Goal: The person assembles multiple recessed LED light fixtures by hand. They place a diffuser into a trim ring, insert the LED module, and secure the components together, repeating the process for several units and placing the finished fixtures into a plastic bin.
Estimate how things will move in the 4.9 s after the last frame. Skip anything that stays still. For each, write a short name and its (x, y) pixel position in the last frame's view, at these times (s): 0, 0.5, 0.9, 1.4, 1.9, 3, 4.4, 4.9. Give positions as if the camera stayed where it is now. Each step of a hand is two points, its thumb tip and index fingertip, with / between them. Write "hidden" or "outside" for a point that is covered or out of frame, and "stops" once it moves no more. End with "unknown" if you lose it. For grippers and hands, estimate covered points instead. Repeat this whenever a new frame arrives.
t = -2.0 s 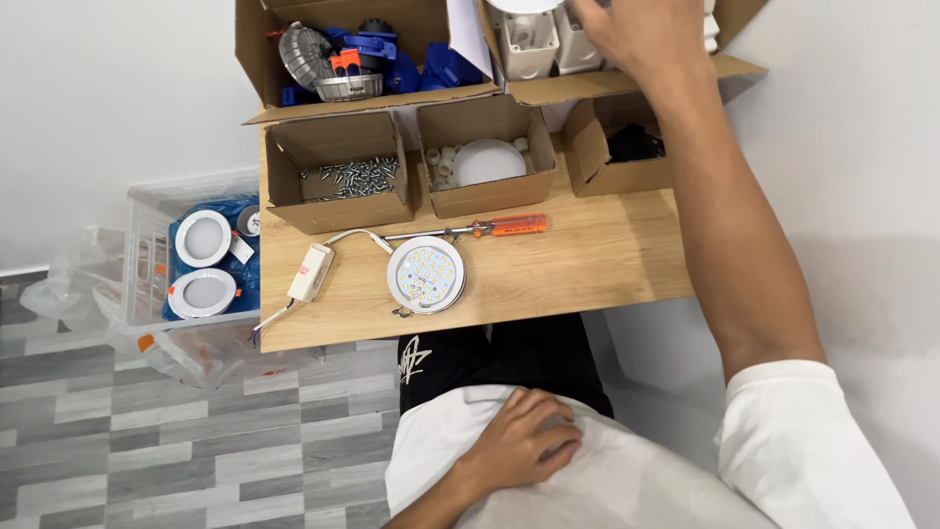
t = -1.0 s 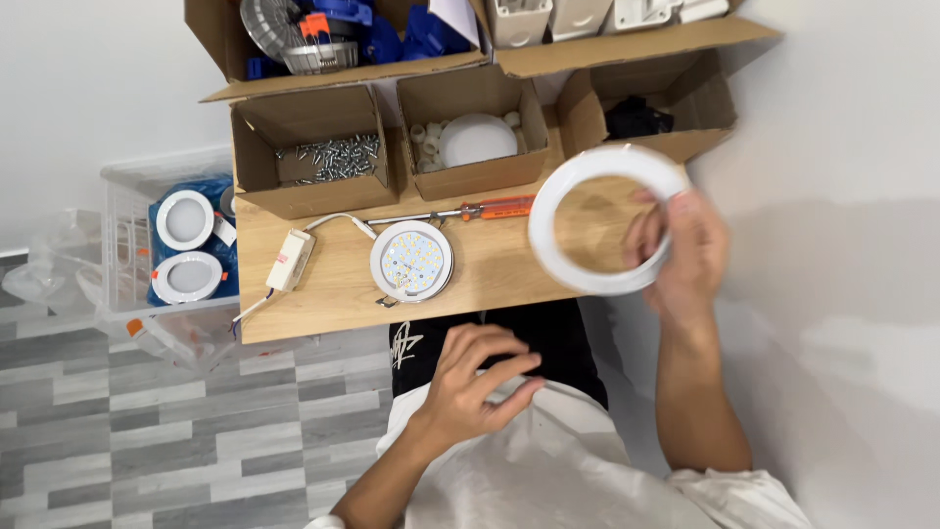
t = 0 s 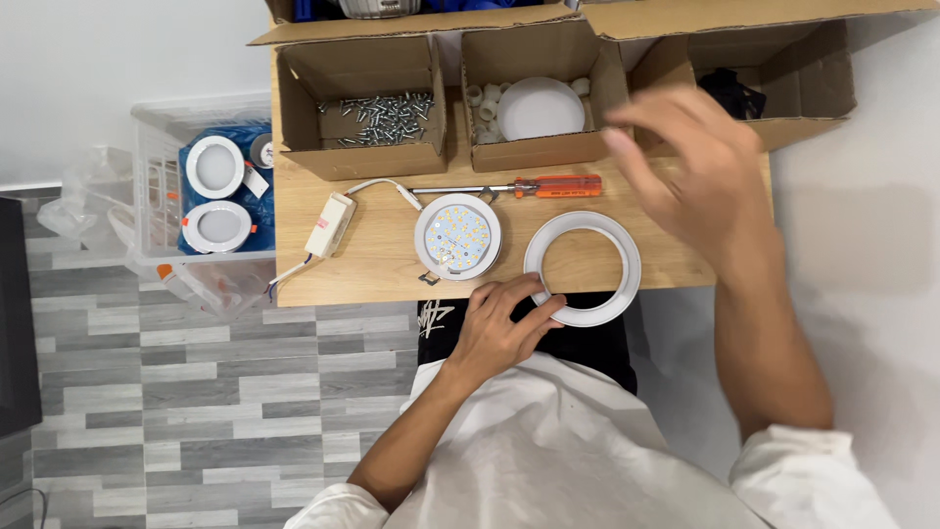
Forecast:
large frosted diffuser disc: (540, 110) (530, 110) (534, 110) (651, 150) (588, 270) (583, 261) (577, 258) (571, 258)
large LED module with wired white driver: (457, 237) (457, 237) (457, 237) (457, 237) (457, 237) (457, 237) (458, 235) (460, 276)
left hand: (564, 323)/(563, 307) (564, 323)/(565, 307) (565, 325)/(564, 306) (551, 324)/(554, 309) (611, 323)/(591, 267) (602, 309)/(576, 264) (458, 292)/(434, 277) (441, 321)/(430, 320)
right hand: (615, 138)/(620, 135) (516, 152)/(566, 119) (551, 107)/(542, 101) (719, 154)/(721, 138) (633, 268)/(635, 250) (708, 246)/(670, 237) (610, 292)/(620, 259) (571, 297)/(590, 260)

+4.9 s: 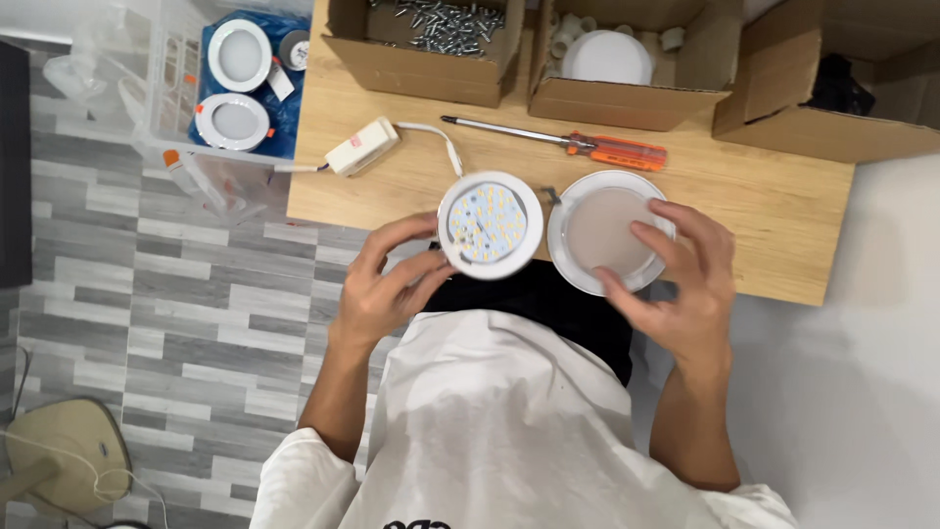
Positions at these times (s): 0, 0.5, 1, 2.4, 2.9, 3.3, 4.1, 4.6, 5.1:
large white trim ring: (611, 232) (611, 234) (611, 234) (611, 234) (611, 234) (612, 236) (643, 270) (648, 301) (637, 303)
large LED module with wired white driver: (489, 225) (511, 409) (609, 314) (620, 234) (619, 236) (626, 249) (630, 266) (639, 300) (628, 301)
left hand: (459, 268)/(449, 265) (465, 459)/(431, 408) (567, 337)/(557, 299) (599, 228)/(603, 206) (602, 227)/(599, 203) (604, 296)/(668, 225) (627, 332)/(686, 239) (634, 370)/(686, 265) (650, 357)/(657, 253)
right hand: (600, 273)/(635, 238) (573, 399)/(577, 377) (637, 352)/(685, 293) (653, 250)/(677, 259) (648, 254)/(676, 261) (645, 257)/(689, 251) (644, 346)/(721, 233) (612, 390)/(705, 246) (600, 388)/(677, 237)

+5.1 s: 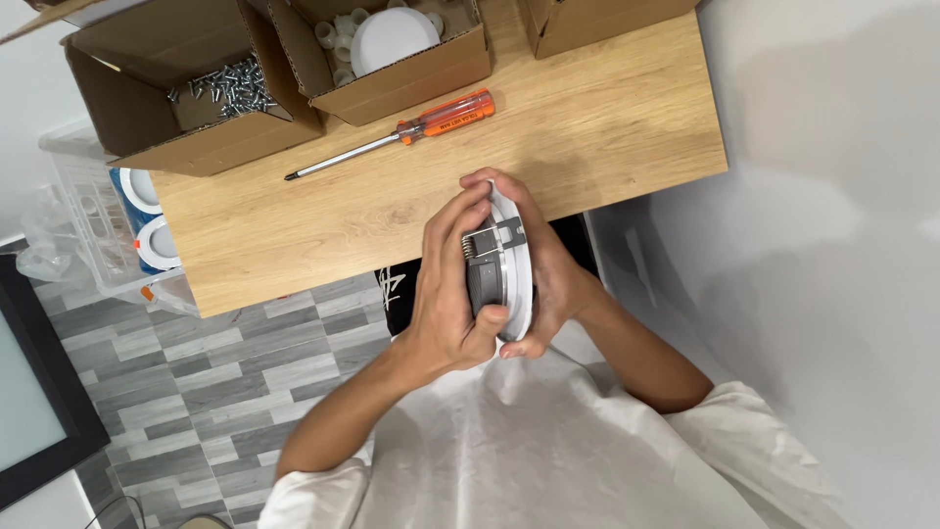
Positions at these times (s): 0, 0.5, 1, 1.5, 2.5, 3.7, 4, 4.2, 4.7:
large white trim ring: (514, 262) (517, 252) (506, 262) (513, 250) (446, 249) (347, 242) (369, 248) (410, 266) (443, 290)
large frosted diffuser disc: hidden hidden hidden hidden (452, 249) (352, 242) (373, 248) (412, 267) (444, 291)
large LED module with wired white driver: (488, 270) (495, 264) (486, 272) (491, 260) (448, 252) (353, 244) (375, 250) (413, 268) (445, 289)
left hand: (509, 322)/(488, 213) (519, 320)/(491, 224) (495, 327)/(481, 221) (514, 312)/(490, 220) (368, 268)/(414, 221) (265, 283)/(307, 231) (285, 285)/(324, 232) (319, 279)/(362, 235) (359, 273)/(407, 243)
right hand: (509, 360)/(500, 188) (534, 329)/(497, 173) (531, 348)/(488, 178) (541, 312)/(491, 177) (463, 268)/(475, 185) (491, 317)/(472, 290) (512, 317)/(509, 276) (517, 302)/(528, 264) (480, 296)/(492, 263)

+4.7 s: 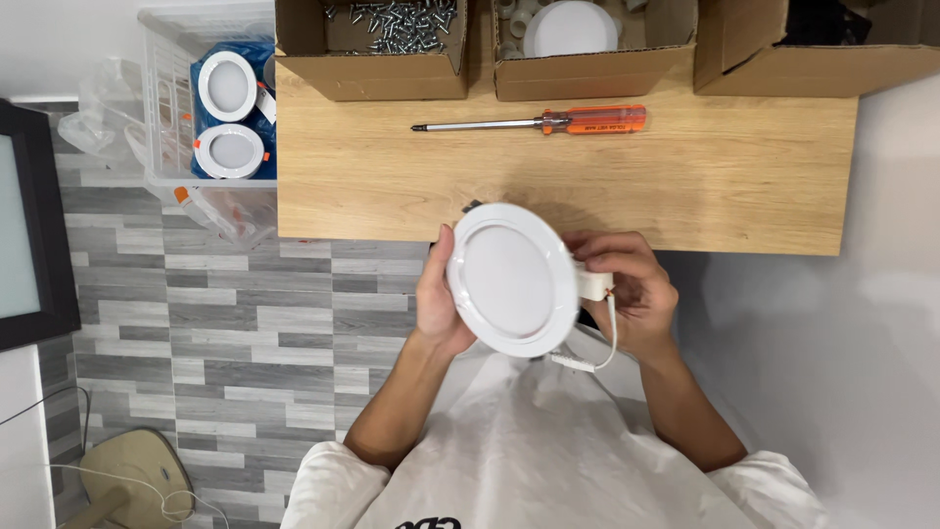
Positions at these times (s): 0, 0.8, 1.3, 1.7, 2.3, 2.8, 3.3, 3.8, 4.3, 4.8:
large white trim ring: (513, 279) (453, 216) (91, 163) (139, 120) (186, 86) (188, 86) (187, 78) (194, 85) stops
large frosted diffuser disc: (510, 281) (451, 219) (89, 164) (139, 120) (185, 86) (186, 86) (186, 78) (193, 85) stops
large LED module with wired white driver: (517, 279) (452, 220) (93, 163) (143, 120) (200, 85) (204, 81) (204, 74) (212, 84) stops
left hand: (446, 237)/(494, 224) (373, 213)/(424, 188) (56, 216)/(80, 166) (113, 148)/(119, 122) (178, 109)/(191, 97) (178, 97)/(223, 105) (211, 77)/(247, 138) outside outside outside
right hand: (570, 295)/(594, 268) (572, 269)/(581, 223) (584, 242)/(588, 213) (557, 236)/(580, 215) (581, 252)/(595, 237) (585, 251)/(597, 235) (565, 239)/(574, 224) (570, 235)/(576, 220) (582, 242)/(589, 231) (582, 240)/(588, 230)

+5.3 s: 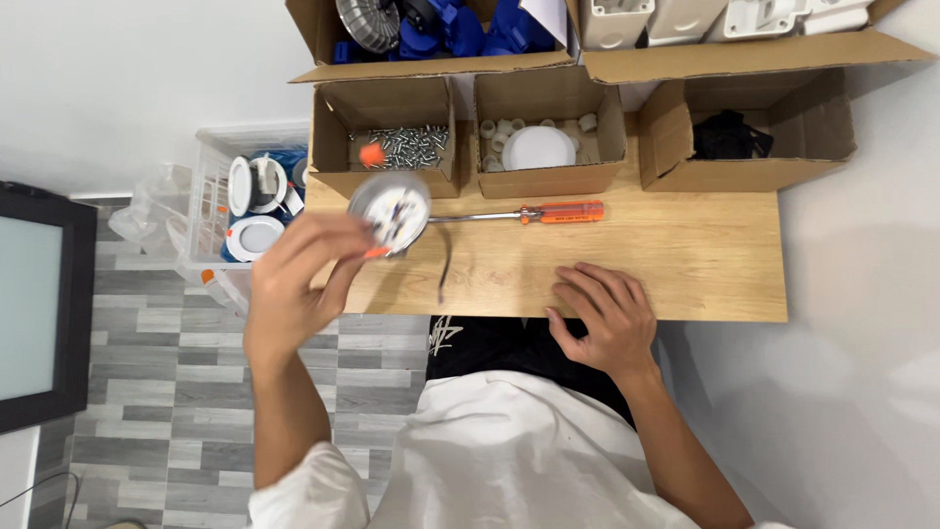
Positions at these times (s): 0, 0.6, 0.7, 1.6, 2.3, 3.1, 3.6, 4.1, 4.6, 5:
small metal LED module with orange clips: (391, 212) (365, 266) (375, 264) stops
small frosted diffuser disc: (538, 150) (538, 150) (538, 150) (538, 150) (538, 150) (529, 147) (523, 132) (553, 189) (564, 276) (558, 277)
left hand: (379, 253)/(380, 251) (359, 300)/(359, 304) (360, 298)/(367, 302) (378, 331)/(377, 325) (563, 348)/(529, 289) (556, 340)/(533, 303) (556, 336)/(534, 302) (558, 332)/(533, 301) (566, 327)/(531, 291) (567, 327)/(531, 290)
right hand: (554, 313)/(557, 298) (668, 152)/(673, 154) (720, 37)/(727, 34) unknown

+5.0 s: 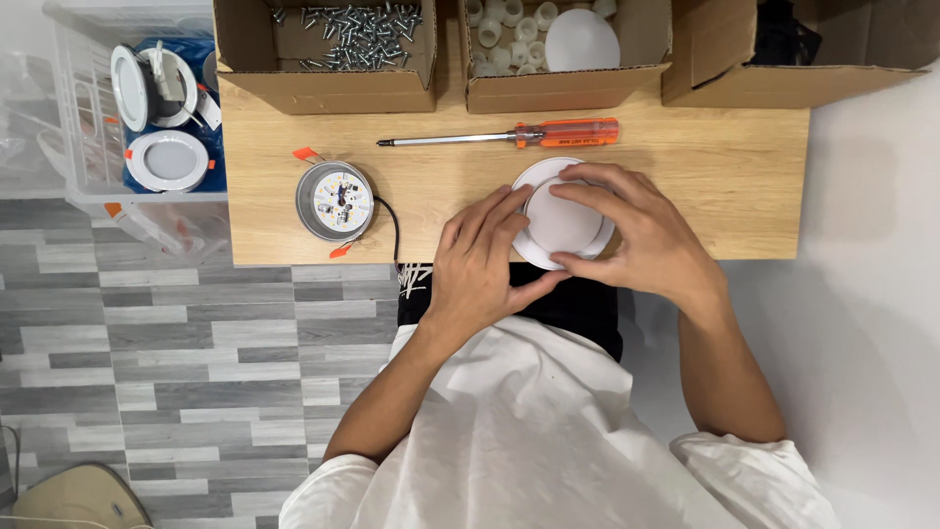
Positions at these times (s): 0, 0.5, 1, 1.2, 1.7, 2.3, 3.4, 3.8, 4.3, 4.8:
small metal LED module with orange clips: (335, 201) (335, 201) (335, 201) (335, 201) (335, 201) (431, 239) (575, 219) stops
left hand: (570, 273)/(531, 231) (569, 272)/(535, 232) (570, 269)/(539, 235) (571, 270)/(541, 234) (422, 264)/(391, 247) (431, 297)/(405, 275) (552, 229)/(560, 195) (549, 224)/(557, 192) (551, 225)/(559, 193) (550, 266)/(552, 214)
right hand: (563, 265)/(555, 199) (562, 269)/(558, 214) (560, 261)/(563, 228) (561, 262)/(568, 232) (568, 261)/(575, 223) (580, 267)/(595, 215) (600, 242)/(608, 193) (596, 237)/(599, 191) (595, 239)/(595, 193) (594, 247)/(592, 197)

